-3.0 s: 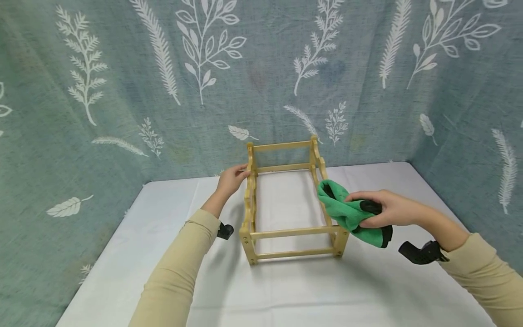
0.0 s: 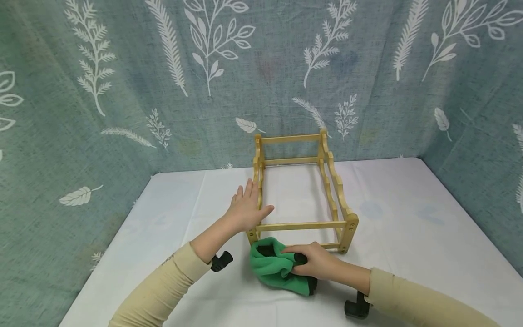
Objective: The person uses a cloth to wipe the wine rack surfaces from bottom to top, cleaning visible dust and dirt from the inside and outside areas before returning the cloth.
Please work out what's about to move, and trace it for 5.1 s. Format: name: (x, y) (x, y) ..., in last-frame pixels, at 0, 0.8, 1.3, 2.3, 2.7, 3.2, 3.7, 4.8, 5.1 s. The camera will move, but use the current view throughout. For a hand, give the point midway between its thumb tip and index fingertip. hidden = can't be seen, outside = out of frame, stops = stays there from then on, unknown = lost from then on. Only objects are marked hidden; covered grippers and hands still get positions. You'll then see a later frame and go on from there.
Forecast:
green cloth with black trim: (280, 267) (364, 252) (365, 250) (354, 234) (297, 235) (288, 238) (335, 229) (275, 241) (261, 255)
right hand: (275, 262) (356, 238) (356, 233) (347, 216) (294, 220) (285, 221) (330, 210) (274, 225) (261, 244)

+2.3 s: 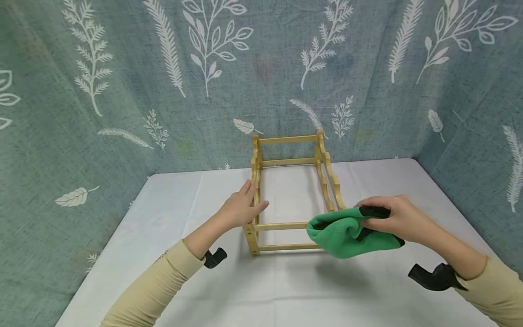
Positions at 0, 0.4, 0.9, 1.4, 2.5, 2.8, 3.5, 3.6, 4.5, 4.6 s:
green cloth with black trim: (351, 233) (295, 234) (286, 237) (332, 228) (274, 240) (260, 254) (278, 235) (289, 234) (358, 214) (363, 201)
left hand: (251, 191) (247, 189) (247, 190) (246, 190) (247, 193) (247, 193) (247, 193) (248, 193) (250, 201) (251, 204)
right hand: (344, 216) (292, 220) (283, 221) (327, 209) (272, 224) (259, 244) (280, 226) (292, 224) (359, 197) (363, 189)

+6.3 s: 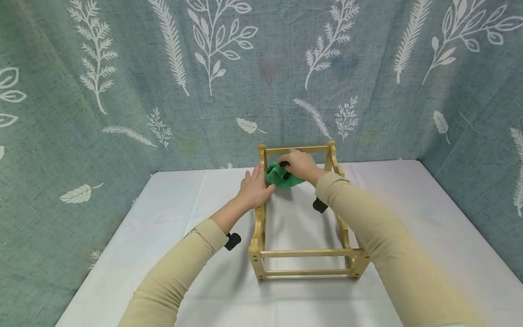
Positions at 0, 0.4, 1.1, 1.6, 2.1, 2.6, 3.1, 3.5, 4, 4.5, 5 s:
green cloth with black trim: (283, 176) (282, 178) (283, 187) (283, 188) (287, 184) (312, 182) (281, 184) (300, 179) (309, 179) (289, 156) (308, 160)
right hand: (271, 166) (271, 171) (267, 185) (268, 194) (279, 187) (303, 181) (271, 183) (293, 177) (297, 173) (281, 157) (298, 157)

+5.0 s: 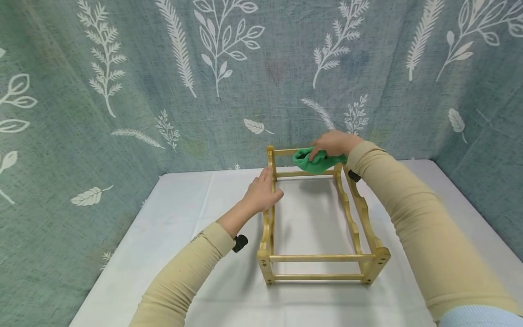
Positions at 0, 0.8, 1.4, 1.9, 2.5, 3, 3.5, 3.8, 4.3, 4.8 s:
green cloth with black trim: (316, 161) (297, 158) (306, 156) (301, 154) (334, 134) (361, 148) (369, 177) (370, 180) (370, 179) (373, 174)
right hand: (306, 158) (290, 156) (296, 153) (293, 151) (326, 130) (353, 142) (361, 168) (361, 174) (361, 172) (364, 167)

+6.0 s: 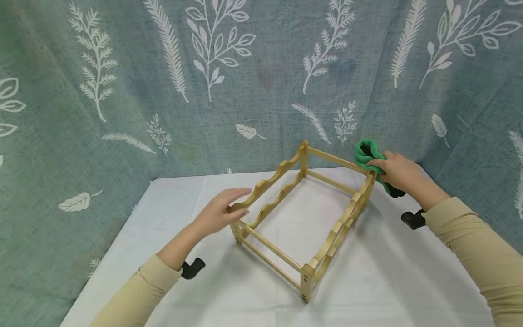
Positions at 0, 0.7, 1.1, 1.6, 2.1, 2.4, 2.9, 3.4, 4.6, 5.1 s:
wooden wine rack: (304, 213) (302, 213) (300, 204) (305, 193) stops
green cloth with black trim: (373, 163) (372, 164) (377, 173) (383, 191) (380, 197) (387, 189) (295, 253) (254, 244) (261, 252) (291, 252)
left hand: (246, 205) (298, 270) (268, 246) (238, 216) (234, 196) (237, 187) stops
right hand: (362, 172) (359, 174) (363, 179) (364, 196) (360, 201) (368, 191) (284, 248) (249, 238) (250, 253) (280, 251)

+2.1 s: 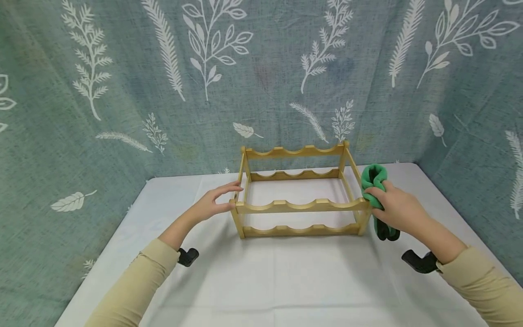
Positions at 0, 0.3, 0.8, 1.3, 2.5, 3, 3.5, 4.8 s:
green cloth with black trim: (378, 197) (385, 189) (293, 253) (251, 244) (259, 252) (288, 252) (333, 252) (277, 254)
left hand: (231, 196) (234, 187) stops
right hand: (358, 200) (366, 191) (282, 248) (247, 238) (247, 254) (278, 251) (323, 249) (267, 249)

